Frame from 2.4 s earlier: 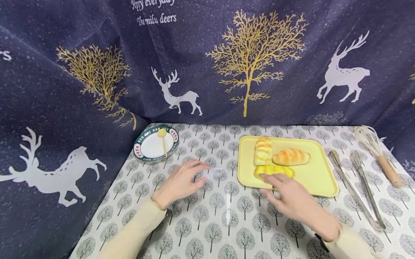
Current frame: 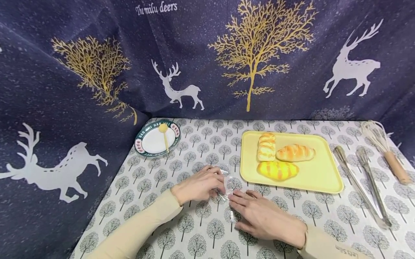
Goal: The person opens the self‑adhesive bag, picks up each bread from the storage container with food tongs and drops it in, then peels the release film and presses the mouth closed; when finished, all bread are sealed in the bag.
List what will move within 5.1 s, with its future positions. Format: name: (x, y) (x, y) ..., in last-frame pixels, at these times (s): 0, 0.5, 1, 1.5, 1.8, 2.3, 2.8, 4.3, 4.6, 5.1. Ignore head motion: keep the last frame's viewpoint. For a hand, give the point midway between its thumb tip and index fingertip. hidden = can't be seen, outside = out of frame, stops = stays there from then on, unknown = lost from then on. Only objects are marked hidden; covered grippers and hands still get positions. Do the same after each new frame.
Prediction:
left hand: (219, 197) (217, 197) (218, 197) (214, 172) (213, 174) (214, 180) (222, 187) (217, 179) (218, 183) (215, 187)
right hand: (231, 214) (234, 208) (234, 205) (234, 206) (234, 203) (231, 195) (228, 192) (230, 207) stops

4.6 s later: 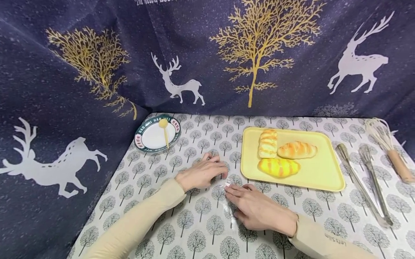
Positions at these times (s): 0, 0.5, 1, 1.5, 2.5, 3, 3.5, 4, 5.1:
left hand: (219, 180) (215, 184) (215, 184) (213, 186) (213, 186) (212, 188) (216, 196) (217, 197) (215, 187)

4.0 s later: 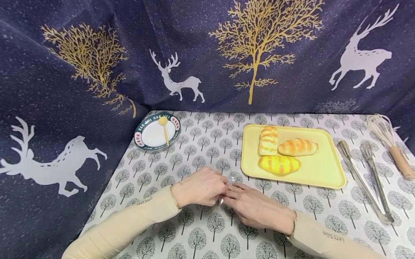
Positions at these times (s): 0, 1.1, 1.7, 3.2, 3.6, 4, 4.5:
clear plastic self-adhesive bag: (209, 193) (207, 187) (205, 183) (216, 177) stops
metal food tongs: (368, 181) (368, 181) (368, 181) (368, 181) (373, 172) (376, 171) (386, 164)
left hand: (218, 195) (215, 185) (218, 182) (220, 181) stops
right hand: (229, 206) (224, 200) (231, 201) (372, 173) (369, 175) (375, 179) (387, 162)

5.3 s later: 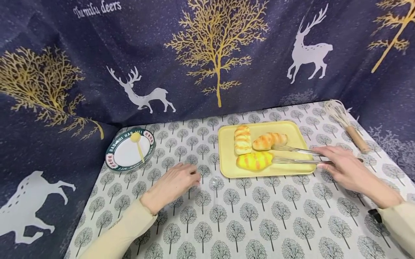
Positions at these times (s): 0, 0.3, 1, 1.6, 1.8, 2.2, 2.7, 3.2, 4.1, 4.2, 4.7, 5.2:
metal food tongs: (302, 156) (298, 157) (297, 157) (293, 156) (291, 157) (290, 158) (290, 159) (290, 158) (264, 168) (260, 169) (246, 171) (233, 173)
bright yellow oval bread: (255, 160) (255, 160) (251, 158) (250, 160) (250, 160) (250, 160) (250, 159) (250, 160) (223, 172) (219, 173) (207, 176) (201, 179)
right hand: (316, 158) (310, 157) (305, 159) (302, 158) (299, 157) (299, 161) (298, 160) (299, 162) (274, 169) (269, 169) (253, 172) (242, 174)

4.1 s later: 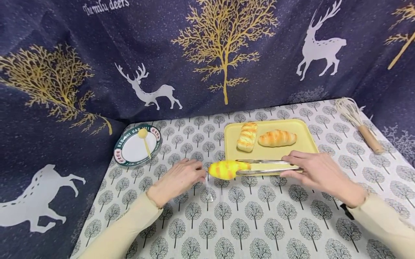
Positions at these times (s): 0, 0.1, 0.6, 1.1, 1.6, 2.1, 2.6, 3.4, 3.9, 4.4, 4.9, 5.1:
metal food tongs: (271, 167) (267, 168) (252, 169) (239, 171) (230, 176) (222, 180) (220, 181) (214, 181) (226, 178) (258, 175) (309, 161) (324, 153)
bright yellow oval bread: (228, 170) (224, 171) (212, 174) (206, 176) (195, 187) (186, 193) (184, 194) (177, 197) stops
left hand: (204, 183) (204, 183) (204, 184) (207, 183) (209, 183) (204, 179) (208, 179) stops
right hand: (281, 169) (275, 168) (259, 171) (248, 173) (240, 179) (231, 183) (227, 184) (220, 184) (231, 180) (266, 179) (321, 167) (336, 159)

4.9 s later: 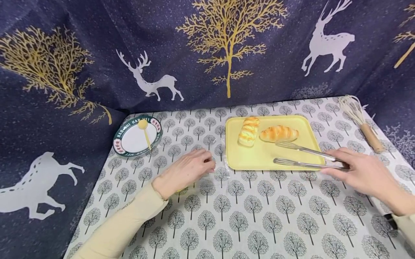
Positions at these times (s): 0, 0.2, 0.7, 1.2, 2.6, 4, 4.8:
metal food tongs: (311, 158) (326, 150) (331, 139) (325, 137) (326, 140) (260, 158) (250, 162)
orange striped croissant: (279, 134) (279, 134) (279, 134) (279, 134) (281, 132) (224, 153) (220, 157)
right hand: (323, 164) (338, 157) (342, 144) (336, 141) (338, 146) (272, 163) (262, 166)

